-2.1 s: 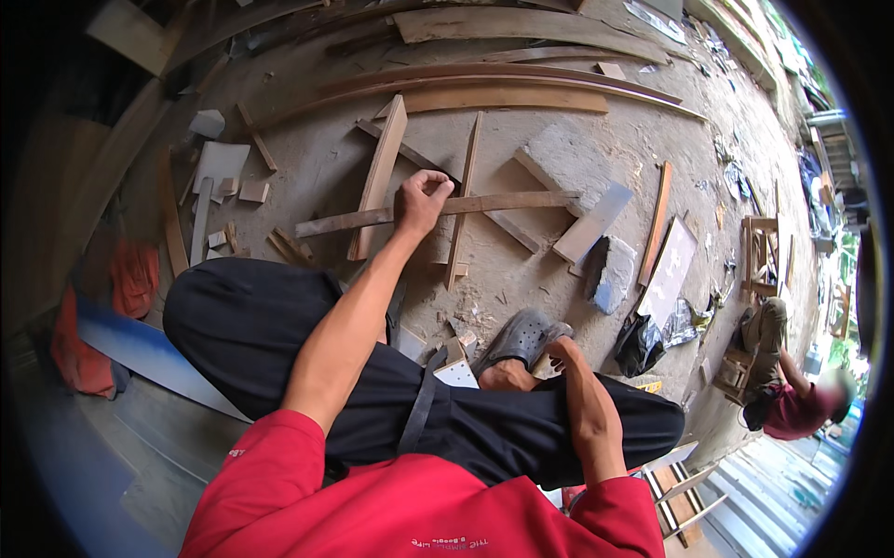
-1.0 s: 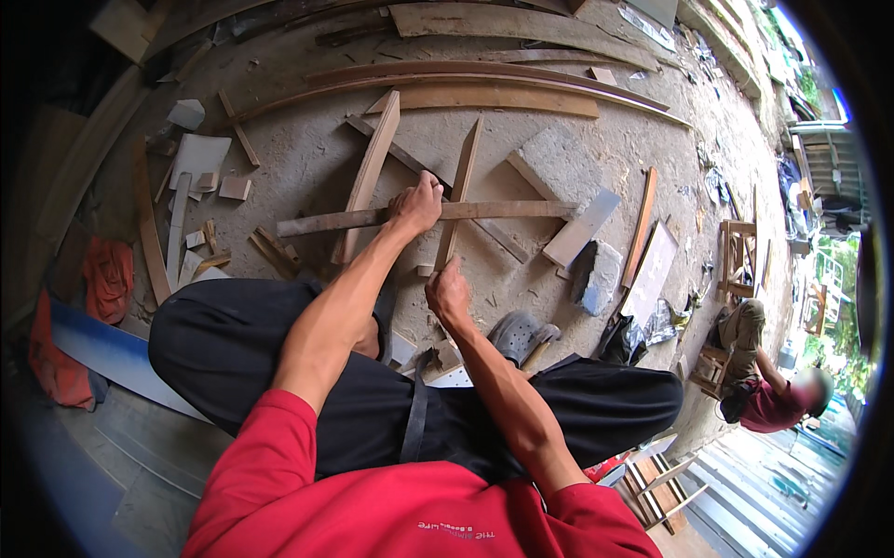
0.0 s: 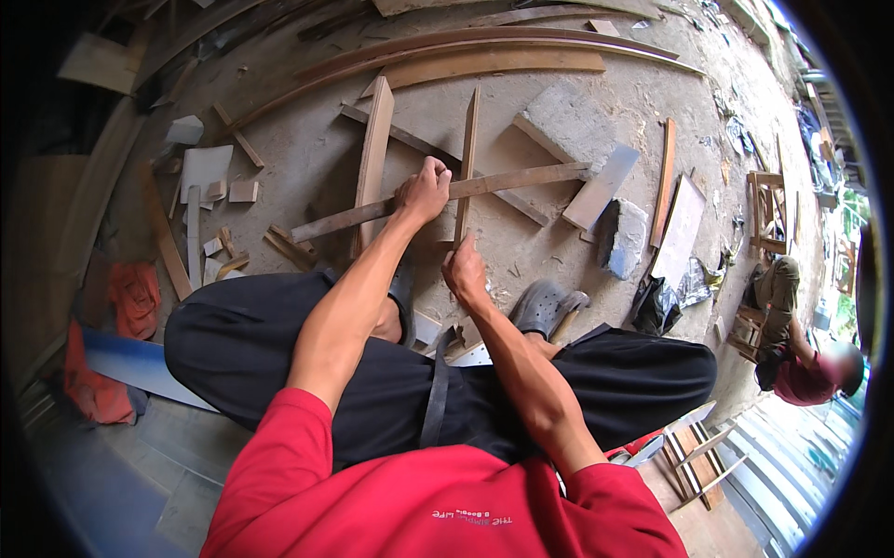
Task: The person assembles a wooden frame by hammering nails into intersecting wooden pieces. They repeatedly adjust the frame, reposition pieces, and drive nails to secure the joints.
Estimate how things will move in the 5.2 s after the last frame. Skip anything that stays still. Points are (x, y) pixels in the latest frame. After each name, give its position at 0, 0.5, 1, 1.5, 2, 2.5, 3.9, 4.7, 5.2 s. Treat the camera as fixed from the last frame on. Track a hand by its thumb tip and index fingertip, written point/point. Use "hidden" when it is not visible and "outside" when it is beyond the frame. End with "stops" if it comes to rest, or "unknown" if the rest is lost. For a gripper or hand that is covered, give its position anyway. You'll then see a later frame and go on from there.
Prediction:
claw hammer with wooden handle: (567, 318) (567, 318) (574, 310) (573, 314) (569, 315) (569, 315) (556, 259) (546, 247) (523, 219)
left hand: (448, 172)/(438, 169) (450, 169)/(441, 169) (470, 174)/(466, 171) stops
right hand: (454, 253)/(471, 233) (451, 244)/(474, 236) (571, 294)/(578, 306) (589, 309)/(571, 323) (576, 312)/(571, 330) (567, 312)/(575, 327) (543, 269)/(543, 285) (534, 259)/(534, 273) (511, 230)/(518, 239)

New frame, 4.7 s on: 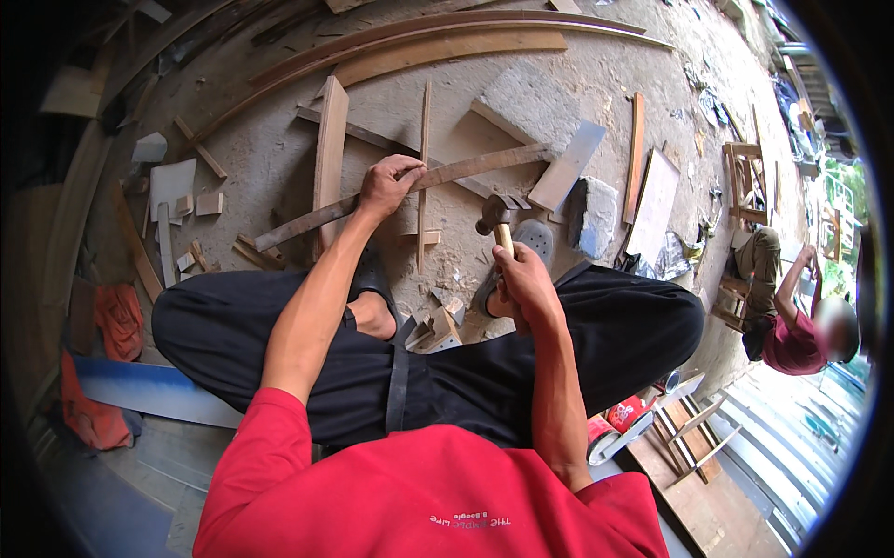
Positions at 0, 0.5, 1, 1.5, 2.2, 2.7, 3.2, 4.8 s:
claw hammer with wooden handle: (503, 236) (483, 208) (483, 211) (484, 221) (473, 200) (455, 184) (451, 184) (479, 187)
left hand: (423, 170)/(422, 165) (427, 171)/(426, 165) (428, 170)/(427, 164) (427, 169)/(424, 164) (427, 170)/(426, 165) (426, 172)/(425, 166) (428, 174)/(427, 167) (403, 175)/(380, 201)
right hand: (496, 248)/(497, 262) (468, 220)/(477, 229) (466, 220)/(473, 232) (467, 232)/(474, 242) (460, 209)/(467, 216) (446, 201)/(460, 200) (445, 203)/(459, 198) (464, 197)/(479, 198)

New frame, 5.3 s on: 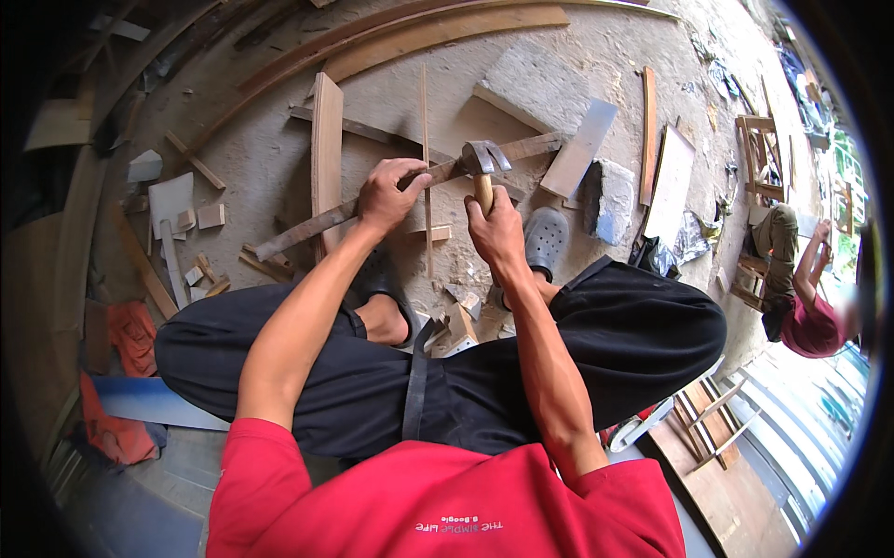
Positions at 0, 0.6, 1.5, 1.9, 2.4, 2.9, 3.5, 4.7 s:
claw hammer with wooden handle: (483, 187) (485, 187) (465, 193) (463, 189) (466, 189) (479, 194) (478, 194) (495, 214)
left hand: (427, 177)/(423, 166) (429, 173)/(425, 166) (430, 174)/(429, 165) (431, 174)/(430, 166) (429, 173)/(429, 164) (403, 167)/(391, 187) (396, 165)/(385, 192) (413, 159)/(409, 166)
right hand: (471, 199)/(486, 201) (473, 198)/(490, 199) (451, 206)/(468, 202) (449, 200)/(465, 192) (455, 206)/(469, 200) (467, 209)/(479, 209) (459, 195)/(464, 207) (463, 214)/(483, 220)

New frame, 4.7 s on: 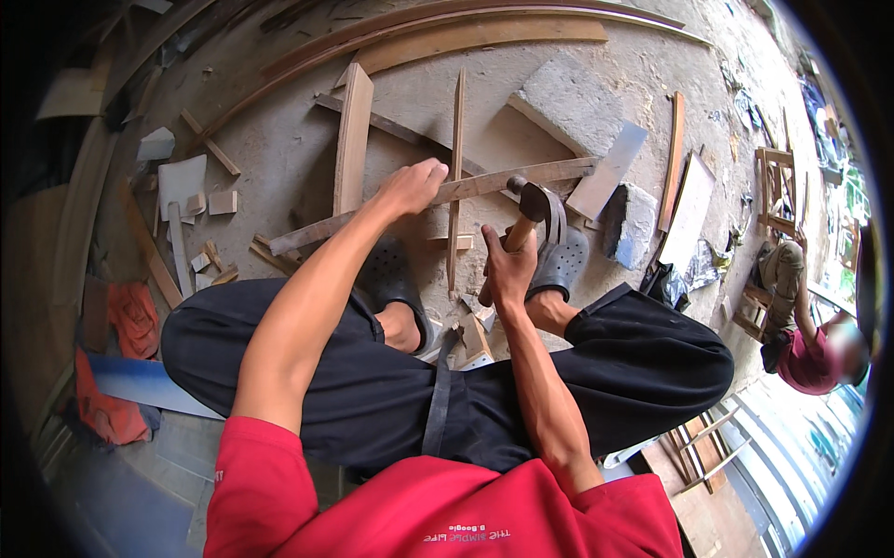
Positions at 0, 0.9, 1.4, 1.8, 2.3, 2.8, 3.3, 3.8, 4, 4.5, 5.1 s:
claw hammer with wooden handle: (521, 232) (527, 227) (527, 227) (525, 225) (526, 221) (527, 219) (507, 217) (495, 211) (502, 212) (503, 207) (498, 219)
left hand: (443, 166)/(437, 173) (449, 181)/(450, 168) (464, 202)/(455, 176) (464, 200)/(455, 175) (461, 204)/(456, 174) (461, 190)/(461, 177) (460, 188)/(461, 177) (454, 183)/(450, 177) (434, 174)/(418, 196) (425, 173)/(409, 199) (425, 172)/(409, 197)
right hand: (489, 229)/(508, 236) (494, 230)/(515, 237) (494, 230)/(512, 236) (495, 227)/(514, 232) (496, 225)/(516, 230) (500, 223)/(519, 229) (487, 223)/(502, 222) (481, 219)/(497, 208) (484, 219)/(501, 210) (483, 214)/(509, 187) (483, 228)/(497, 207)

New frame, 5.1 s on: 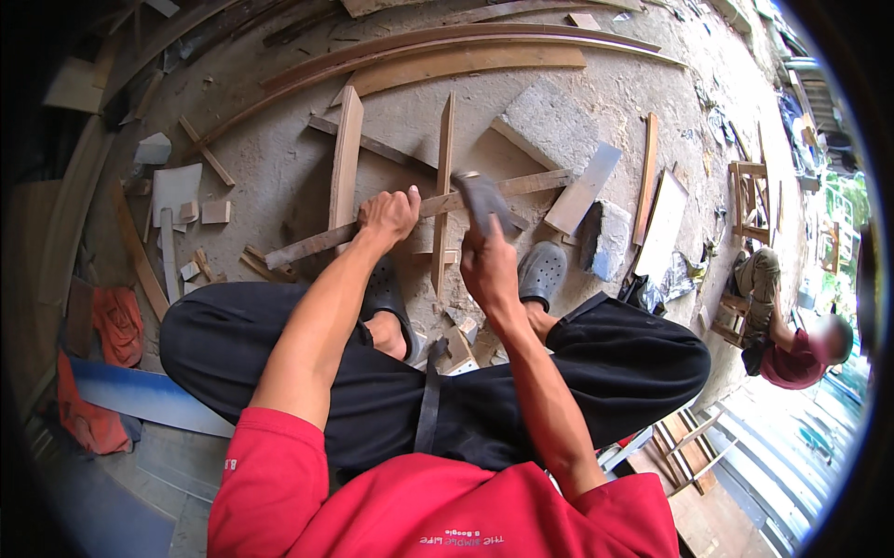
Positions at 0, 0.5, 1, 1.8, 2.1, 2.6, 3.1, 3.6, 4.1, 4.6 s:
claw hammer with wooden handle: (483, 230) (461, 222) (456, 224) (448, 228) (507, 223) (473, 226) (486, 223) (480, 228) (470, 211) (472, 221)
right hand: (469, 239)/(483, 220) (470, 237)/(478, 230) (468, 237)/(475, 232) (459, 247)/(465, 239) (490, 227)/(503, 230) (464, 236)/(477, 225) (477, 237)/(486, 217) (465, 236)/(471, 220) stops

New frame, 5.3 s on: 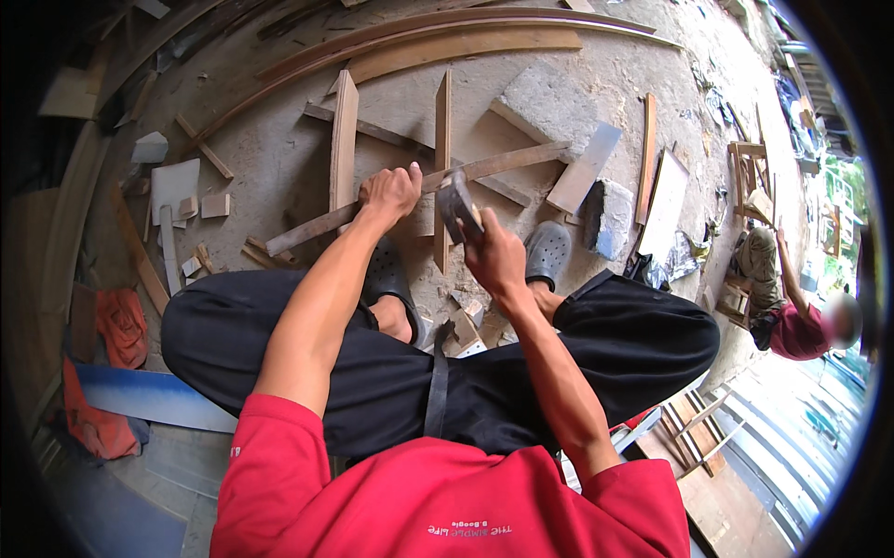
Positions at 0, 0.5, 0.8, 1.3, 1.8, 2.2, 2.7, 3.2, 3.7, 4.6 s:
wooden frame of two boards and cross strips: (432, 181) (428, 185) (430, 182) (430, 183) (422, 181) (423, 172) (399, 165) (367, 134) (368, 32) (435, 88)
claw hammer with wooden handle: (471, 226) (497, 211) (475, 198) (477, 179) (528, 220) (493, 254) (488, 248) (484, 242) (466, 269) (466, 269)
left hand: (416, 165)/(400, 190) (409, 163)/(392, 192) (405, 165)/(394, 186) (402, 168)/(394, 189) (407, 157)/(394, 175) (432, 157)/(406, 174) (388, 133)/(367, 172) (320, 83)/(332, 128) (244, 12)/(305, 61) (423, 106)/(442, 110)
right hand: (466, 231)/(481, 225) (474, 211)/(488, 212) (470, 210)/(475, 209) (473, 194)/(474, 191) (508, 221)/(511, 230) (474, 254)/(477, 262) (469, 254)/(472, 258) (468, 253)/(473, 249) (531, 140)/(495, 153) (574, 85)/(565, 73)

